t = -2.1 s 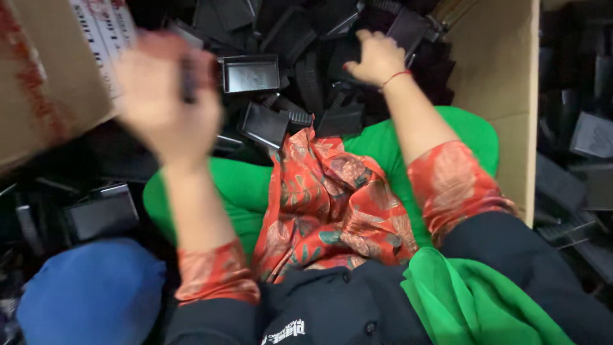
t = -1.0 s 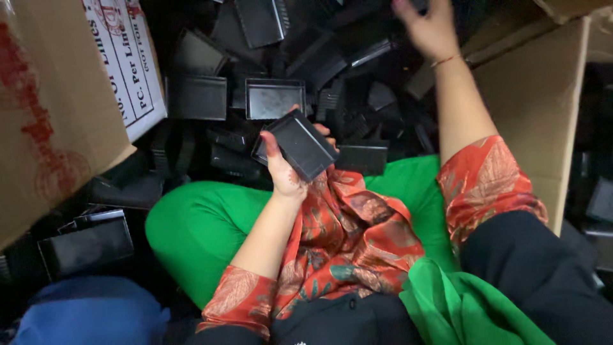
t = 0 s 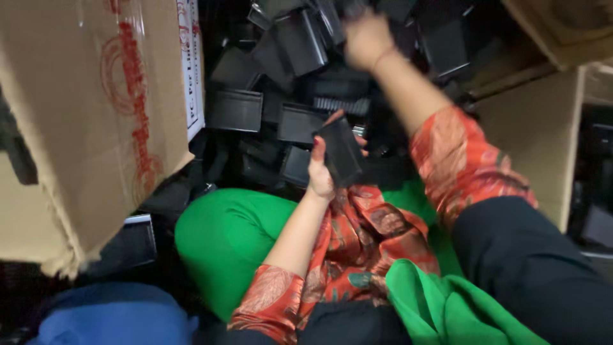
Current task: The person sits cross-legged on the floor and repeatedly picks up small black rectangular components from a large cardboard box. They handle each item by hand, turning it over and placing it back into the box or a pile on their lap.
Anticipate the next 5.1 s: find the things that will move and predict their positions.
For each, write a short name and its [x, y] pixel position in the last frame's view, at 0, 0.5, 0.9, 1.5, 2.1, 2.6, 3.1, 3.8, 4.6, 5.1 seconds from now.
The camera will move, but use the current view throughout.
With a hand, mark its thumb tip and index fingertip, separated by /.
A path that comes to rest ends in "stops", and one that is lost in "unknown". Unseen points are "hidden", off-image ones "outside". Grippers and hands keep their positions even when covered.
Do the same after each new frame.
black plastic case half: [341, 151] [343, 152] [344, 146] [352, 152] [351, 160] [357, 206] hidden hidden hidden hidden
black plastic case lid: hidden hidden [384, 111] [392, 151] [367, 166] [360, 213] hidden hidden hidden hidden
black plastic case half: [303, 124] [303, 124] [303, 124] [303, 124] [303, 124] [303, 124] [303, 124] [314, 140] [311, 131] [329, 142]
left hand: [314, 138]/[340, 113] [321, 140]/[341, 115] [329, 149]/[330, 108] [343, 153]/[345, 114] [368, 177]/[348, 128] [381, 224]/[326, 194] [378, 110]/[344, 116] [318, 162]/[318, 116] [277, 145]/[286, 104] [344, 166]/[332, 123]
right hand: [352, 51]/[355, 46] [392, 85]/[390, 59] [391, 133]/[391, 106] [383, 170]/[393, 117] [360, 198]/[367, 147] [364, 218]/[356, 197] [369, 159]/[375, 136] [352, 133]/[351, 136] [354, 104]/[368, 94] [371, 197]/[362, 166]

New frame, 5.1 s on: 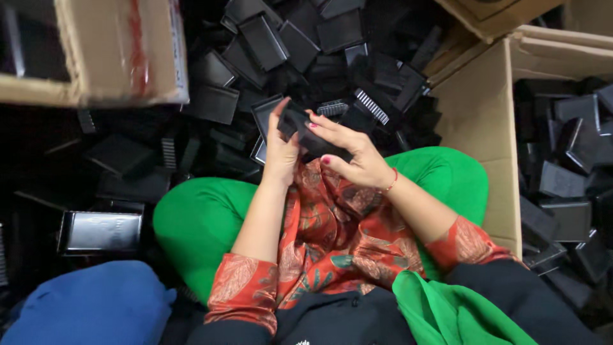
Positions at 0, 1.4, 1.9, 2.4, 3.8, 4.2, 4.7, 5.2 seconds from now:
black ribbed plastic case half: hidden [287, 146] [291, 137] [253, 124] [301, 127] [301, 128] [312, 153] hidden
black plastic case lid: hidden hidden hidden hidden [327, 134] [314, 131] [314, 165] hidden
left hand: [302, 136]/[290, 103] [249, 85]/[131, 99] [291, 160]/[269, 117] [236, 117]/[241, 101] [303, 135]/[295, 99] [316, 152]/[301, 112] [310, 145]/[286, 143] unknown
right hand: [326, 158]/[313, 127] [340, 158]/[340, 141] [341, 150]/[345, 127] [329, 132]/[329, 119] [332, 153]/[321, 115] [320, 160]/[314, 128] [322, 175]/[312, 153] [346, 136]/[349, 121]

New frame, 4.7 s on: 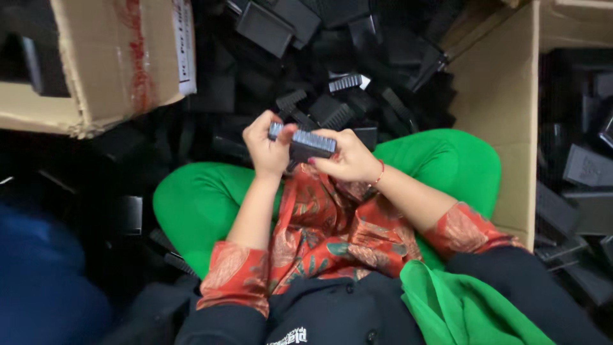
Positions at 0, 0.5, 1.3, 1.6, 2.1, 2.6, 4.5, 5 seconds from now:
black ribbed plastic case half: hidden hidden hidden [290, 114] [267, 111] [316, 147] hidden hidden
black ribbed plastic case half: hidden hidden hidden hidden hidden hidden [351, 91] [345, 64]
right hand: [313, 161]/[303, 139] [338, 120]/[340, 104] [371, 69]/[381, 49] [311, 138]/[311, 120] [332, 91]/[331, 83] [331, 121]/[329, 88] [348, 93]/[352, 74] [352, 71]/[354, 58]

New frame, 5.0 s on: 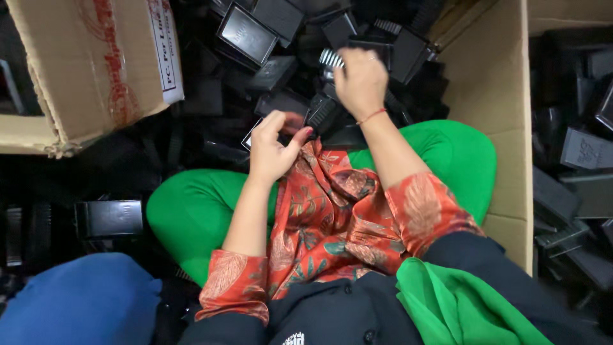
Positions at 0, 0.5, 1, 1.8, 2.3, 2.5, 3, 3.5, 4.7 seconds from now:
black ribbed plastic case half: [332, 60] [252, 110] [279, 114] [289, 122] [283, 103] [280, 108] [296, 128] hidden hidden
black plastic case lid: hidden hidden hidden [309, 109] [301, 101] [290, 107] [305, 140] hidden hidden
black ribbed plastic case half: hidden hidden hidden hidden hidden hidden [282, 105] [282, 105] [250, 118]
left hand: [310, 130]/[297, 117] [286, 122]/[243, 78] [266, 97]/[263, 73] [293, 124]/[287, 84] [305, 125]/[284, 79] [303, 128]/[281, 87] [308, 128]/[275, 115] [94, 56]/[41, 67] [209, 110]/[255, 91]
right hand: [339, 67]/[341, 54] [295, 90]/[290, 80] [309, 66]/[304, 62] [311, 128]/[312, 101] [313, 122]/[299, 86] [310, 129]/[294, 96] [313, 151]/[305, 130] [319, 120]/[316, 105] [290, 102]/[290, 76]

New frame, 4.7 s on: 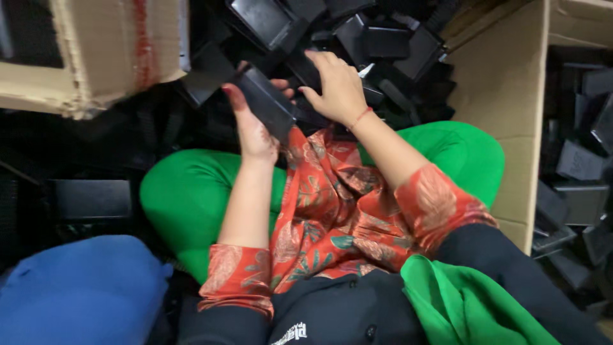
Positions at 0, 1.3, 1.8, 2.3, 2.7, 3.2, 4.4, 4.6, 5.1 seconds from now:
black ribbed plastic case half: [265, 102] [298, 112] [321, 139] hidden hidden hidden hidden hidden hidden
black plastic case lid: [306, 71] [316, 114] [323, 152] hidden hidden hidden hidden hidden hidden
black ribbed plastic case half: hidden hidden hidden hidden hidden hidden [281, 90] [270, 80] [299, 88]
left hand: [221, 88]/[269, 73] [318, 137]/[298, 88] [326, 134]/[286, 131] unknown
right hand: [305, 90]/[309, 62] [319, 149]/[317, 102] [327, 163]/[314, 142] [332, 131]/[330, 111] [333, 121]/[334, 82] [333, 117]/[336, 98] [327, 81]/[340, 41] [323, 87]/[331, 51] [351, 88]/[358, 74]

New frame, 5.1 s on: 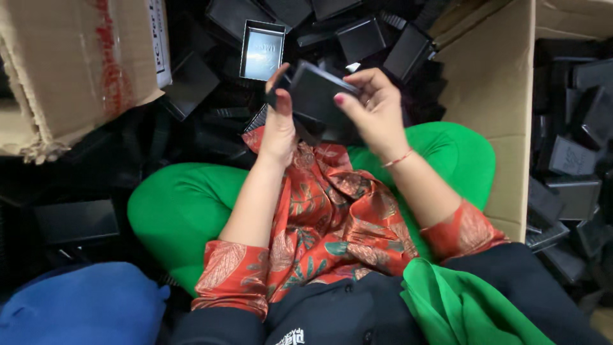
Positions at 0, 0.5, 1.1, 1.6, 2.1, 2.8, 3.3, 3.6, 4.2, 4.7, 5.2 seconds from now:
black ribbed plastic case half: [285, 96] [302, 107] [292, 102] [295, 125] hidden hidden hidden hidden hidden hidden hidden
black plastic case lid: [324, 99] [324, 100] [308, 104] [302, 141] hidden hidden hidden hidden hidden hidden hidden
black ribbed plastic case half: hidden hidden [348, 96] [348, 96] [336, 111] [315, 139] [296, 116] [306, 118] [299, 110] [297, 109] [292, 105]
black plastic case lid: hidden hidden hidden hidden hidden hidden hidden hidden [325, 49] [323, 105] [317, 107]
left hand: [274, 95]/[283, 68] [312, 107]/[293, 67] [310, 123]/[290, 75] [299, 112]/[269, 120] outside [307, 107]/[328, 99] [278, 87]/[276, 78] [294, 90]/[285, 77] [296, 87]/[275, 75] [300, 119]/[294, 78] [301, 116]/[293, 72]
right hand: [338, 95]/[345, 79] [330, 112]/[326, 75] [320, 128]/[307, 95] [311, 154]/[305, 135] [334, 113]/[338, 92] [335, 103]/[332, 97] [330, 46]/[330, 13] unknown

